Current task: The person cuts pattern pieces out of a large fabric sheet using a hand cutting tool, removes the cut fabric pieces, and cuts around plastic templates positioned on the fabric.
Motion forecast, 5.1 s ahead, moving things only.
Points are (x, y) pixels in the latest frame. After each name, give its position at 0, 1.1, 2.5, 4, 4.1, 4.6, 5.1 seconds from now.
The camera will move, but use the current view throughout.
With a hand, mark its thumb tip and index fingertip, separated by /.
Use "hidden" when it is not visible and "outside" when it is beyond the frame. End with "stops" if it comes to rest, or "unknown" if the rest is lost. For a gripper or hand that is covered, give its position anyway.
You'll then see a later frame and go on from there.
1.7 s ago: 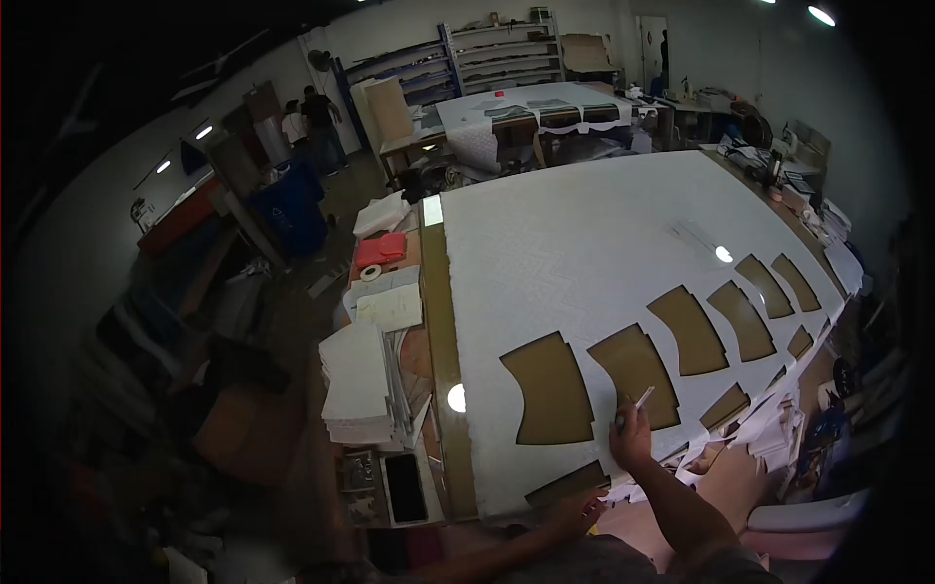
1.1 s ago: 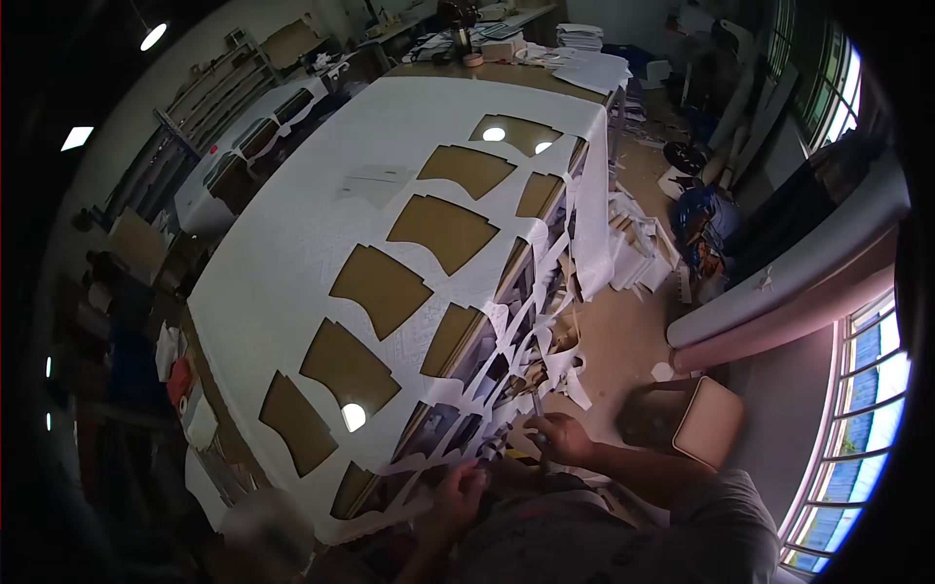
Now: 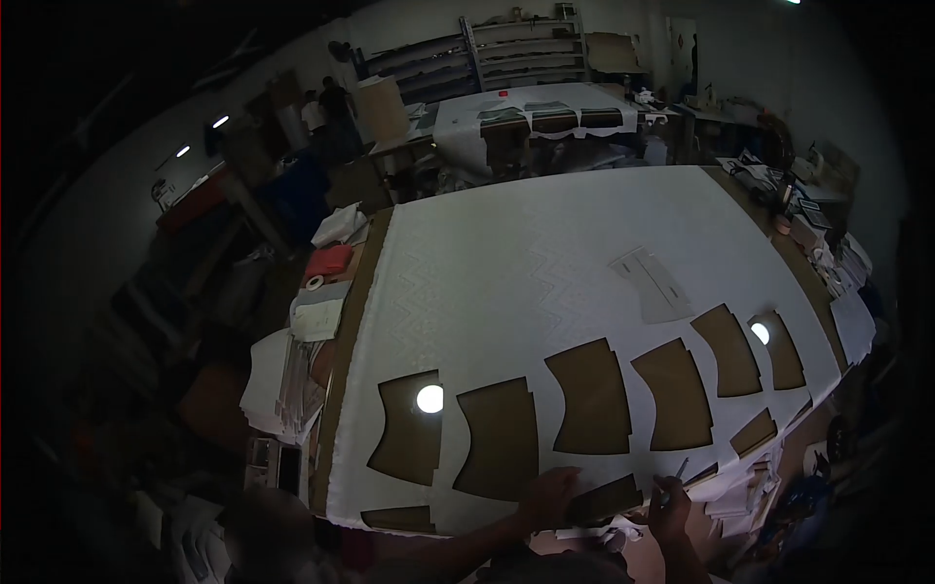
large white patterned fabric sheet: (562, 314) (562, 314) (682, 321) (619, 328) (617, 332) (632, 353) (624, 351)
blue-handled cutting knife: (675, 480) (738, 417) (736, 422) (724, 364) (727, 368) (742, 422) (746, 472)
left hand: (577, 485)/(576, 469) (577, 459)/(561, 444) (527, 444)/(504, 439) (549, 431)/(538, 438) (548, 438)/(538, 444) (551, 510)/(542, 516) (548, 559)/(543, 565)
right hand: (656, 489)/(659, 481) (727, 439)/(733, 410) (721, 439)/(731, 424) (715, 371)/(716, 359) (717, 378)/(717, 366) (730, 438)/(732, 426) (731, 487)/(735, 479)

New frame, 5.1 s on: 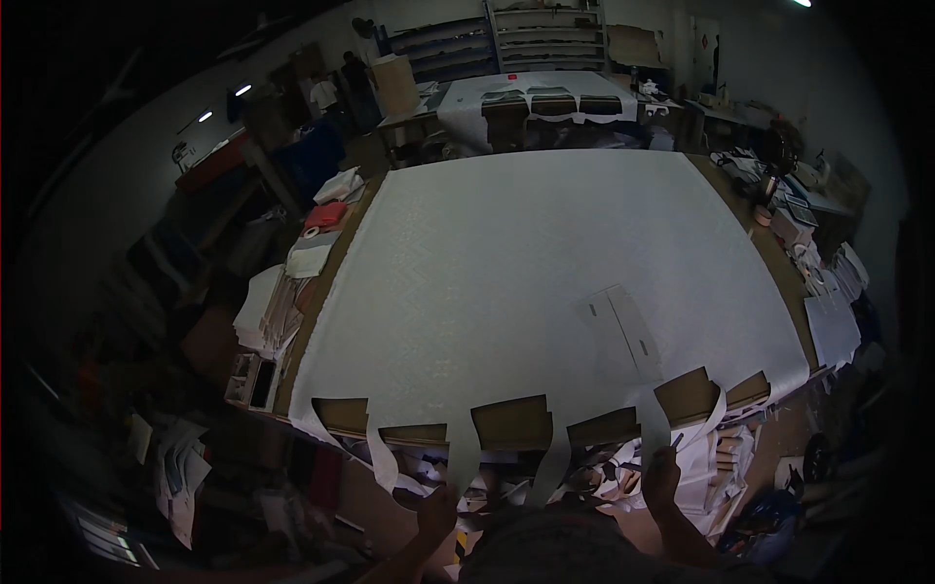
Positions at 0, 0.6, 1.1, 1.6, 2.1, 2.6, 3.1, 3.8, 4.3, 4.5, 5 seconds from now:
large white patterned fabric sheet: (544, 299) (530, 303) (515, 297) (546, 309) (565, 299) (599, 279) (599, 281) (572, 290) (532, 315) (544, 318) (643, 312)
blue-handled cutting knife: (672, 450) (668, 452) (668, 452) (651, 462) (678, 458) (739, 395) (734, 371) (727, 377) (730, 377) (732, 382) (728, 415)
left hand: (454, 487)/(453, 495) (456, 491)/(454, 500) (457, 493)/(455, 503) (456, 491)/(454, 500) (459, 451)/(458, 452) (455, 435)/(456, 445) (451, 422)/(443, 434) (457, 428)/(444, 440) (454, 431)/(447, 445) (451, 432)/(446, 449) (435, 443)/(424, 434)
right hand: (654, 462)/(658, 454) (658, 464)/(660, 456) (658, 464)/(658, 456) (647, 467)/(650, 459) (669, 462)/(675, 453) (722, 402)/(731, 389) (719, 390)/(722, 379) (717, 396)/(719, 386) (720, 397)/(720, 380) (720, 400)/(722, 383) (719, 424)/(727, 403)

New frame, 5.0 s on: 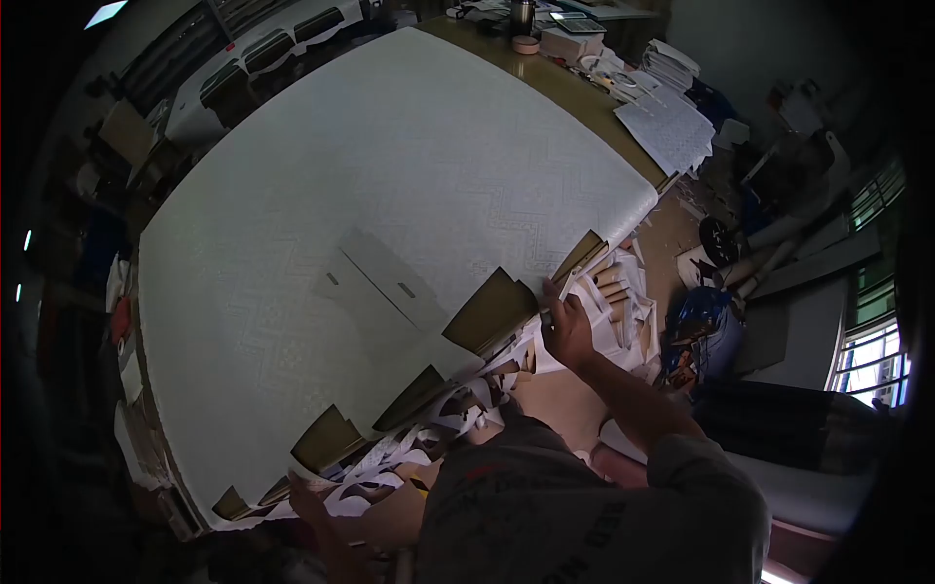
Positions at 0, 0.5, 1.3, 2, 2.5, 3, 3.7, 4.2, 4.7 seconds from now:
large white patterned fabric sheet: (373, 248) (199, 369) stops
clear plastic pattern template: (373, 285) (373, 285) (349, 316) (265, 400) (221, 419) (216, 414) (217, 422) (216, 424) (223, 425)
blue-handled cutting knife: (555, 304) (564, 291) (381, 322) (290, 421) (240, 430) (236, 442) (235, 457) (242, 452) (244, 453)
left hand: (298, 479)/(291, 471) (339, 488)/(334, 492) (438, 539)/(432, 538) (383, 553)/(381, 548) (246, 537)/(244, 532) (214, 486)/(198, 468) (235, 526)/(214, 500) (223, 524)/(212, 510) (187, 455)/(177, 439)
right hand: (551, 316)/(544, 294) (550, 303)/(548, 290) (380, 362)/(366, 330) (301, 457)/(287, 423) (254, 466)/(232, 431) (243, 464)/(228, 442) (238, 468)/(221, 446) (244, 470)/(234, 454) (247, 463)/(234, 449)

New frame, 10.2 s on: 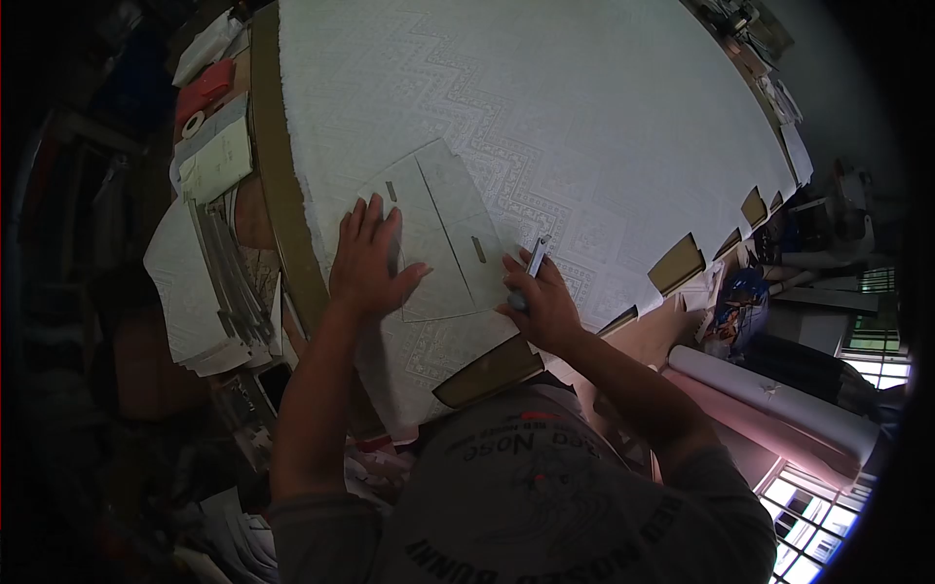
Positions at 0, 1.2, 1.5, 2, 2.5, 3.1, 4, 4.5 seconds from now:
blue-handled cutting knife: (530, 270) (522, 273) (523, 273) (524, 272) (522, 273) (525, 271) (553, 309) (563, 334)
left hand: (422, 268)/(393, 213) (421, 268)/(392, 211) (421, 268)/(389, 210) (421, 267)/(390, 210) (449, 254)/(419, 222) (458, 303)/(448, 202) (451, 230)/(453, 200) (454, 300)/(449, 192)
right hand: (504, 310)/(511, 281) (500, 313)/(503, 288) (500, 313)/(502, 286) (502, 312)/(503, 289) (502, 315)/(506, 291) (501, 315)/(507, 290) (538, 357)/(534, 333) (557, 341)/(556, 328)

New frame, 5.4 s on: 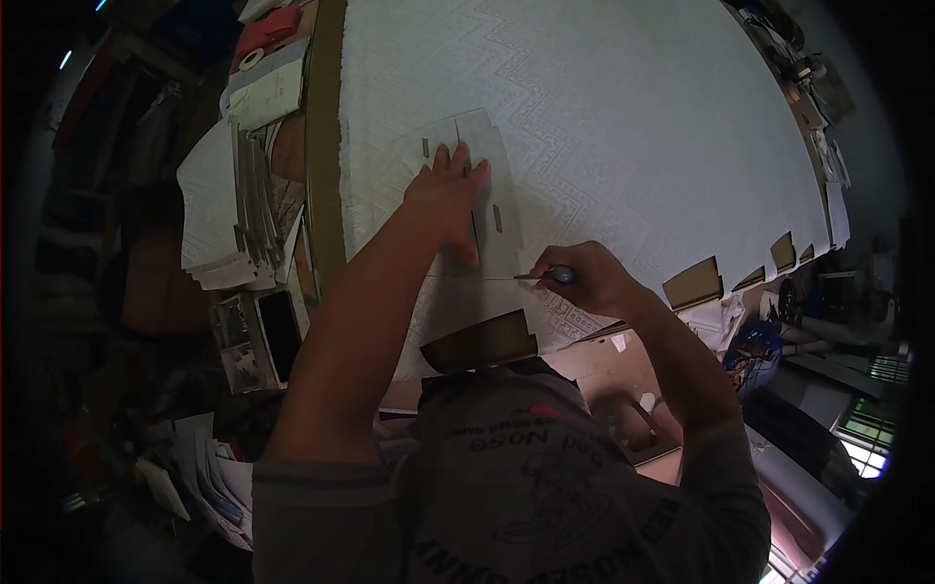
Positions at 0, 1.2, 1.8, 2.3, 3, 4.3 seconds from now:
blue-handled cutting knife: (548, 274) (450, 294) (530, 324) (518, 323) (547, 297) (532, 284)
right hand: (541, 287)/(540, 275) (446, 303)/(442, 288) (523, 333)/(518, 316) (507, 326)/(516, 316) (539, 293)/(549, 287) (523, 282)/(533, 277)

